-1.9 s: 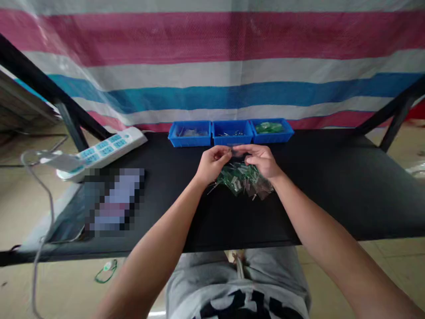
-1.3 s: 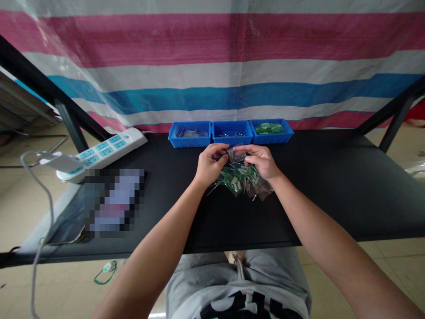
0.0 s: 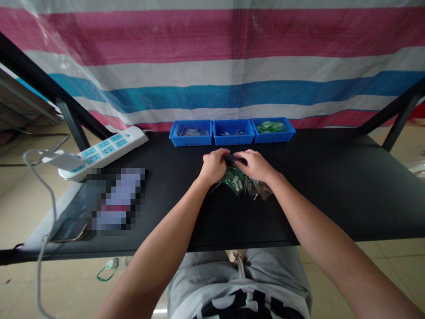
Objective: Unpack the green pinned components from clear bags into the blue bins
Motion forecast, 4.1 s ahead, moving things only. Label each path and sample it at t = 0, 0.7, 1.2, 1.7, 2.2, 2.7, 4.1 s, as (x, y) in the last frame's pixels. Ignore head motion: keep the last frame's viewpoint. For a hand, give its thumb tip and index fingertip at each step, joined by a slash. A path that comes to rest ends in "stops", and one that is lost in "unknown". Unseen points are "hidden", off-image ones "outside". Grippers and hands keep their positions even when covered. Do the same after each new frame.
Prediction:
clear bag of small brown parts: (232, 159) (238, 149) (231, 147) (195, 128) (192, 131) stops
clear bag of small brown parts: (265, 191) (265, 191) (265, 191) (265, 191) (265, 191) (265, 191) (253, 182)
left hand: (221, 161)/(232, 154) (228, 154)/(224, 144) (230, 150)/(224, 146) (209, 143)/(200, 127) (208, 146)/(202, 132) (230, 162)/(230, 157) (230, 194)/(230, 155)
right hand: (235, 162)/(230, 156) (241, 146)/(237, 147) (238, 150)/(236, 149) (237, 157)/(235, 152) (243, 154)/(240, 152) (244, 159)/(243, 160) (245, 200)/(243, 157)

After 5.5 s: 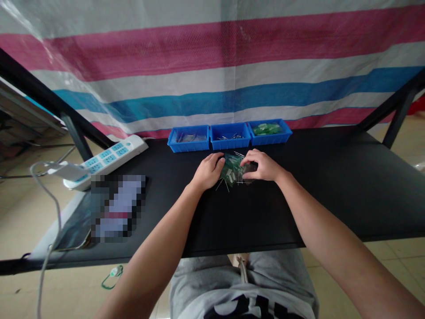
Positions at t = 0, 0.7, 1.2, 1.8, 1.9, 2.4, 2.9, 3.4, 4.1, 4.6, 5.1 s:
clear bag of small brown parts: (249, 171) (245, 173) (237, 163) (233, 158) (232, 158) (230, 155) (233, 153) (192, 134) (194, 136) (190, 137) (190, 137)
left hand: (224, 159)/(225, 155) (225, 158)/(226, 154) (230, 163)/(229, 154) (228, 162)/(232, 165) (228, 163)/(233, 166) (229, 160)/(224, 146) (228, 159)/(230, 158) (210, 150)/(199, 132) (215, 157)/(202, 137) (214, 154)/(209, 142) (224, 161)/(226, 160)
right hand: (243, 176)/(241, 168) (240, 170)/(245, 171) (238, 155)/(241, 157) (234, 162)/(236, 149) (235, 161)/(237, 150) (241, 158)/(234, 157) (238, 156)/(238, 163) (240, 158)/(240, 163) (241, 160)/(239, 164) (241, 159)/(239, 158) (237, 168)/(238, 164)

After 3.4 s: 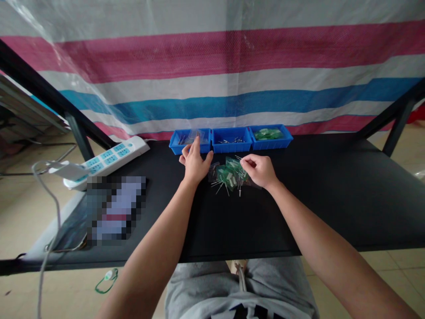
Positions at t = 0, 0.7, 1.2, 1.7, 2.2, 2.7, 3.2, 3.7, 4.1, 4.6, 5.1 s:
clear bag of green components: (234, 167) (234, 167) (234, 167) (235, 168) (237, 164) (234, 162) (233, 164) (233, 165) (235, 161) (233, 161) (264, 132)
left hand: (211, 153)/(201, 135) (216, 160)/(204, 141) (215, 158)/(210, 145) (226, 165)/(227, 164) (228, 162)/(229, 160) (234, 165)/(230, 155) (225, 163)/(229, 165) (224, 163)/(229, 165) (231, 162)/(224, 148) (229, 158)/(221, 149) (223, 159)/(220, 150)
right hand: (241, 162)/(241, 167) (242, 164)/(241, 168) (243, 163)/(240, 162) (238, 172)/(239, 168) (245, 157)/(243, 162) (241, 158)/(242, 158) (240, 166)/(240, 161) (239, 170)/(239, 160) (240, 159)/(239, 159) (245, 163)/(240, 163) (262, 149)/(266, 134)

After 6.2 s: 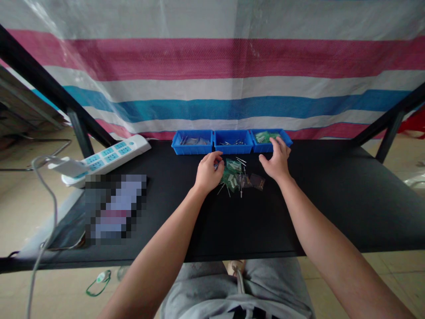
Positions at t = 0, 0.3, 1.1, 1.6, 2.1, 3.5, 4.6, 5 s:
clear bag of green components: (232, 167) (232, 167) (232, 162) (236, 162) (234, 161) (234, 164) (279, 132) (271, 137)
left hand: (221, 162)/(223, 154) (220, 163)/(225, 159) (225, 159)/(226, 157) (231, 166)/(228, 155) (223, 165)/(226, 151) (239, 168)/(231, 152) (230, 163)/(227, 153) (230, 165)/(228, 155)
right hand: (261, 155)/(269, 139) (243, 165)/(239, 161) (240, 164)/(239, 153) (240, 165)/(237, 164) (241, 168)/(236, 159) (241, 161)/(238, 165) (269, 149)/(281, 131) (270, 151)/(277, 137)

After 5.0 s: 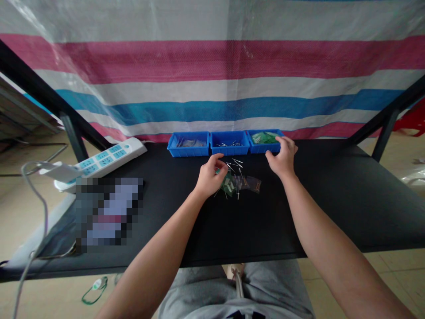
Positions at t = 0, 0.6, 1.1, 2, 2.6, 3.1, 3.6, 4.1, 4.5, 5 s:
small bunch of metal pins: (237, 163) (237, 163) (237, 163) (234, 166) (235, 165) (234, 165) (235, 164) (237, 159) (240, 144) (235, 144)
left hand: (226, 167)/(225, 156) (216, 167)/(221, 157) (214, 168)/(222, 163) (229, 164)/(230, 168) (229, 166)/(230, 167) (228, 164)/(228, 170) (229, 167)/(231, 169) (224, 164)/(225, 157) (221, 166)/(224, 160) (222, 168)/(226, 165)
right hand: (267, 151)/(274, 138) (256, 156)/(255, 147) (241, 169)/(240, 170) (236, 170)/(237, 174) (235, 167)/(238, 177) (235, 169)/(235, 170) (236, 169)/(236, 172) (241, 165)/(240, 161) (246, 160)/(245, 146) (242, 163)/(243, 167)

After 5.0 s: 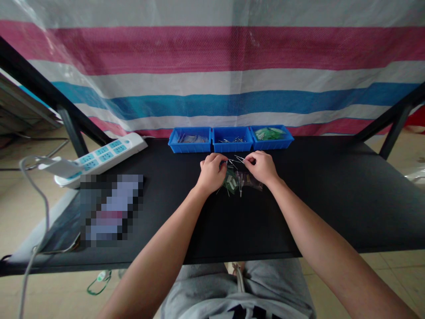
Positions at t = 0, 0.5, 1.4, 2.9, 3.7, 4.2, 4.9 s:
small bunch of metal pins: (238, 160) (239, 159) (237, 163) (237, 162) (239, 141) stops
left hand: (224, 164)/(228, 162) (225, 164)/(229, 163) (236, 169)/(232, 170) (232, 162)/(232, 163) (227, 161)/(230, 159) (227, 163)/(231, 162) (230, 159)/(227, 172)
right hand: (245, 160)/(246, 164) (245, 161)/(246, 166) (236, 161)/(241, 172) (238, 165)/(239, 168) (247, 158)/(248, 142) (245, 160)/(243, 161) (239, 163)/(239, 168)

